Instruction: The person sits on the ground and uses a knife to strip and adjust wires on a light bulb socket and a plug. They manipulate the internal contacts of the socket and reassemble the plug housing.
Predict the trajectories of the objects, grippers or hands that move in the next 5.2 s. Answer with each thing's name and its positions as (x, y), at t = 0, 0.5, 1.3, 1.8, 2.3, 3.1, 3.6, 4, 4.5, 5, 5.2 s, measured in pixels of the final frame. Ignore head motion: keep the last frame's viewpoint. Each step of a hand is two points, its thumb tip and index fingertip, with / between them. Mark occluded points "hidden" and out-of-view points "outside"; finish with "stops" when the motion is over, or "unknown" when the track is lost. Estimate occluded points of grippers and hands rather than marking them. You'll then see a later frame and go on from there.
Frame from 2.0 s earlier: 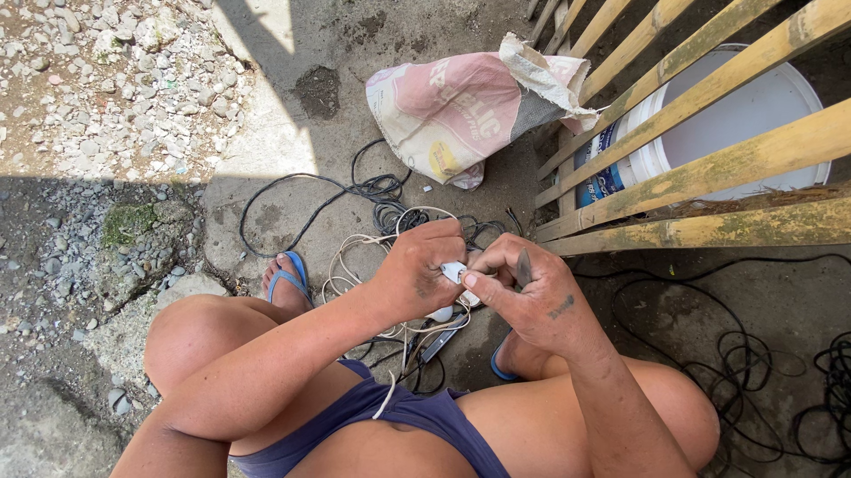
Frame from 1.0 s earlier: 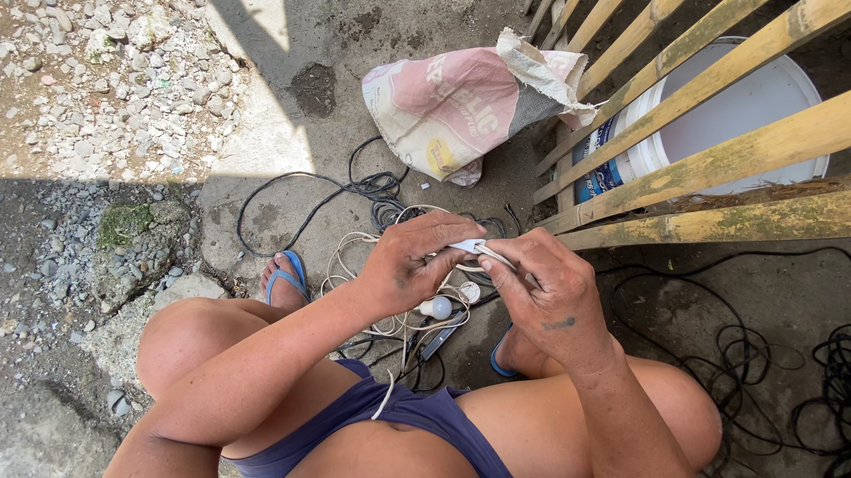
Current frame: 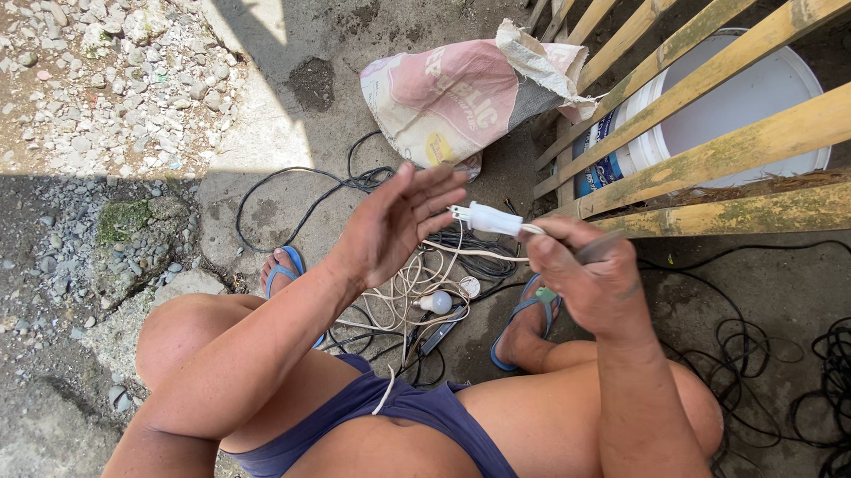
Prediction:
white electrical plug: (491, 219) (460, 210) (479, 253) (513, 410) (481, 272) (470, 298) (445, 245) (446, 213) (447, 179) stops
knife with green handle: (594, 250) (539, 248) (565, 259) (567, 267) (570, 276) (557, 312) (566, 262) (572, 255) (575, 248) (538, 283) (521, 267)
white light bulb socket: (468, 287) (468, 287) (468, 287) (468, 287) (468, 287) (468, 287) (468, 287) (468, 287) (468, 287) (512, 206) (518, 220)
left hand: (409, 165)/(454, 171) (377, 160)/(462, 188) (457, 271)/(477, 232) (470, 449)/(499, 426) (452, 269)/(477, 259) (460, 310)/(494, 277) (467, 258)/(456, 234) (430, 209)/(431, 158) (463, 289)/(449, 281) (466, 220)/(480, 220) (466, 228)/(482, 217)
right hand: (537, 242)/(523, 235) (503, 238)/(492, 251) (508, 270)/(498, 253) (536, 409)/(503, 387) (512, 279)/(501, 261) (506, 324)/(489, 313) (519, 250)/(511, 233) (531, 231)/(527, 220) (534, 225)/(526, 216) (543, 194)/(516, 218) (541, 182)/(501, 195)

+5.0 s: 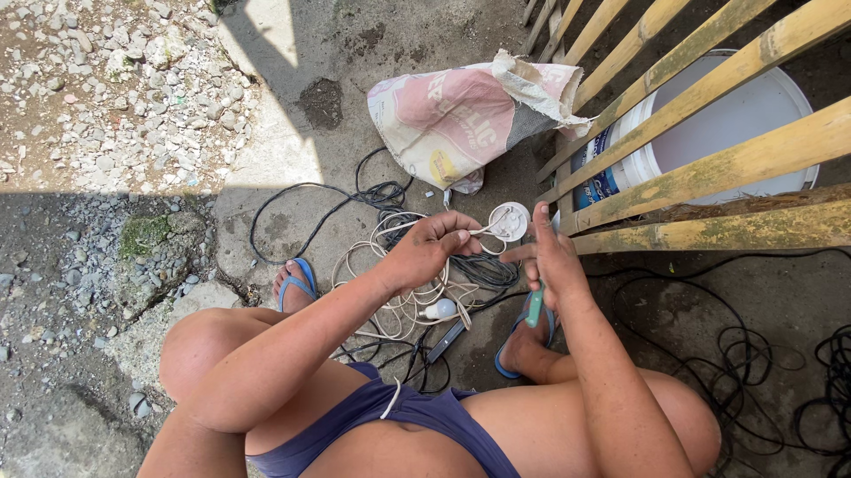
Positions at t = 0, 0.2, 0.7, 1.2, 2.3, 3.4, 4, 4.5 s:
knife with green handle: (539, 295) (520, 280) (528, 260) (511, 280) (514, 276) (495, 278) (528, 263) (526, 263)
white light bulb socket: (509, 222) (513, 238) (472, 242) (465, 250) (460, 243) (454, 240) (436, 229) (427, 215)
left hand: (466, 234)/(480, 234) (465, 243)/(481, 231) (466, 267)/(473, 209) (459, 273)/(471, 210) (461, 271)/(465, 212) (446, 194)/(489, 212) (429, 198)/(469, 219) (399, 177)/(439, 194)
right hand: (541, 208)/(516, 230) (537, 197)/(500, 209) (463, 265)/(489, 206) (458, 273)/(479, 216) (456, 271)/(478, 218) (462, 251)/(465, 229) (525, 243)/(506, 214) (514, 280)/(519, 229)

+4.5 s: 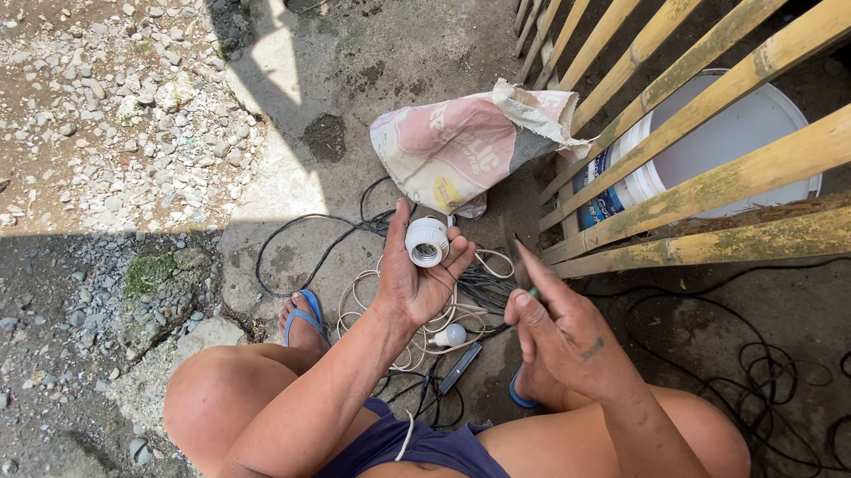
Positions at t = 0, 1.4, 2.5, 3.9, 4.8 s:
knife with green handle: (527, 281) (467, 279) (467, 278) (454, 276) (459, 273)
white light bulb socket: (427, 242) (427, 233) (422, 231) (418, 231) (414, 229)
left hand: (398, 204)/(437, 219) (405, 201)/(436, 213) (402, 204)/(432, 211) (400, 206)/(418, 217) (397, 205)/(427, 215)
right hand: (516, 299)/(517, 248) (481, 305)/(474, 268) (483, 296)/(476, 265) (451, 291)/(439, 247) (469, 289)/(452, 252)

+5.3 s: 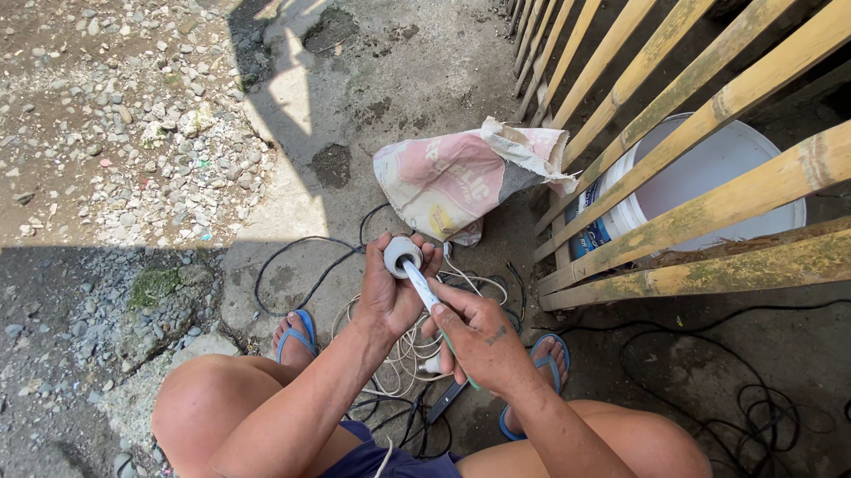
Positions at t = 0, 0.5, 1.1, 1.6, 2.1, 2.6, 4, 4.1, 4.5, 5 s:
knife with green handle: (436, 311) (434, 314) (434, 313) (426, 287) (440, 315) (438, 323) (442, 308) (439, 300) stops
left hand: (385, 232)/(407, 242) (382, 231)/(401, 241) (383, 230)/(399, 237) (381, 228)/(399, 238) (380, 226)/(402, 234) (387, 234)/(403, 233) (397, 234)/(415, 237) (400, 234)/(418, 238) (400, 235)/(417, 238) (407, 240)/(419, 243)
right hand: (436, 309)/(425, 278) (433, 304)/(419, 280) (427, 306)/(418, 276) (428, 307)/(418, 275) (433, 303)/(421, 281) (429, 299)/(420, 309) (443, 312)/(439, 304) (439, 303)/(436, 298) (433, 296)/(433, 289) (431, 298)/(433, 300)

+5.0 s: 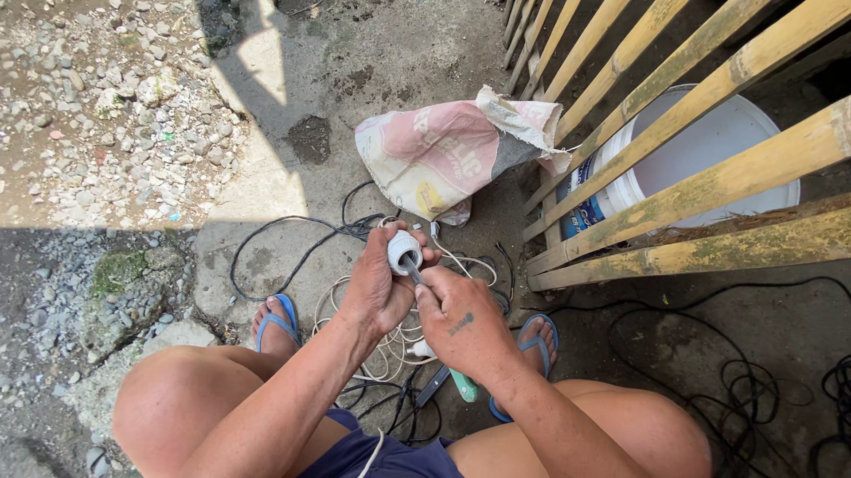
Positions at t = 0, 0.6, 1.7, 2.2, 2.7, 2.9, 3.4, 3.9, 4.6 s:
knife with green handle: (423, 289) (443, 290) (539, 265) (511, 324) (492, 313) (493, 320) (496, 310) (494, 301) (496, 303)
white light bulb socket: (404, 252) (400, 248) (425, 262) (434, 262) (433, 263) (428, 264) (426, 255) stops
left hand: (393, 225)/(407, 229) (383, 216)/(406, 227) (414, 235)/(439, 235) (423, 235)/(446, 236) (425, 242)/(442, 229) (421, 243)/(439, 229) (417, 239)/(435, 222) (411, 235)/(433, 222) (404, 234)/(433, 224)
right hand: (419, 288)/(420, 290) (443, 295)/(435, 290) (507, 284)/(501, 261) (470, 305)/(486, 299) (457, 291)/(459, 275) (453, 301)/(451, 284) (455, 284)/(463, 272) (454, 275)/(452, 263) (451, 280)/(454, 265)

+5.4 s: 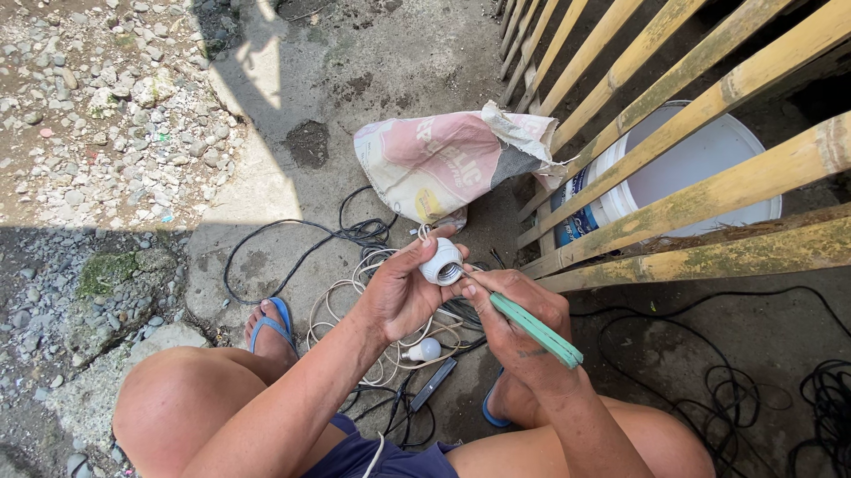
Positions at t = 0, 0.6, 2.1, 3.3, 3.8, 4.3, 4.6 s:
knife with green handle: (515, 313) (524, 311) (504, 312) (536, 294) (516, 321) (577, 312) (577, 310)
white light bulb socket: (441, 262) (447, 263) (445, 262) (442, 262) (434, 262) (434, 278) (434, 285)
left hand: (426, 240)/(453, 229) (432, 241)/(456, 230) (432, 240)/(456, 235) (430, 255)/(449, 225) (419, 256)/(442, 226) (445, 302)/(452, 264) (443, 279)/(441, 255)
right hand: (469, 289)/(473, 276) (476, 289)/(480, 273) (466, 286)/(468, 276) (480, 276)/(478, 270) (475, 288)/(476, 270) (526, 297)/(522, 278) (534, 288)/(535, 270)

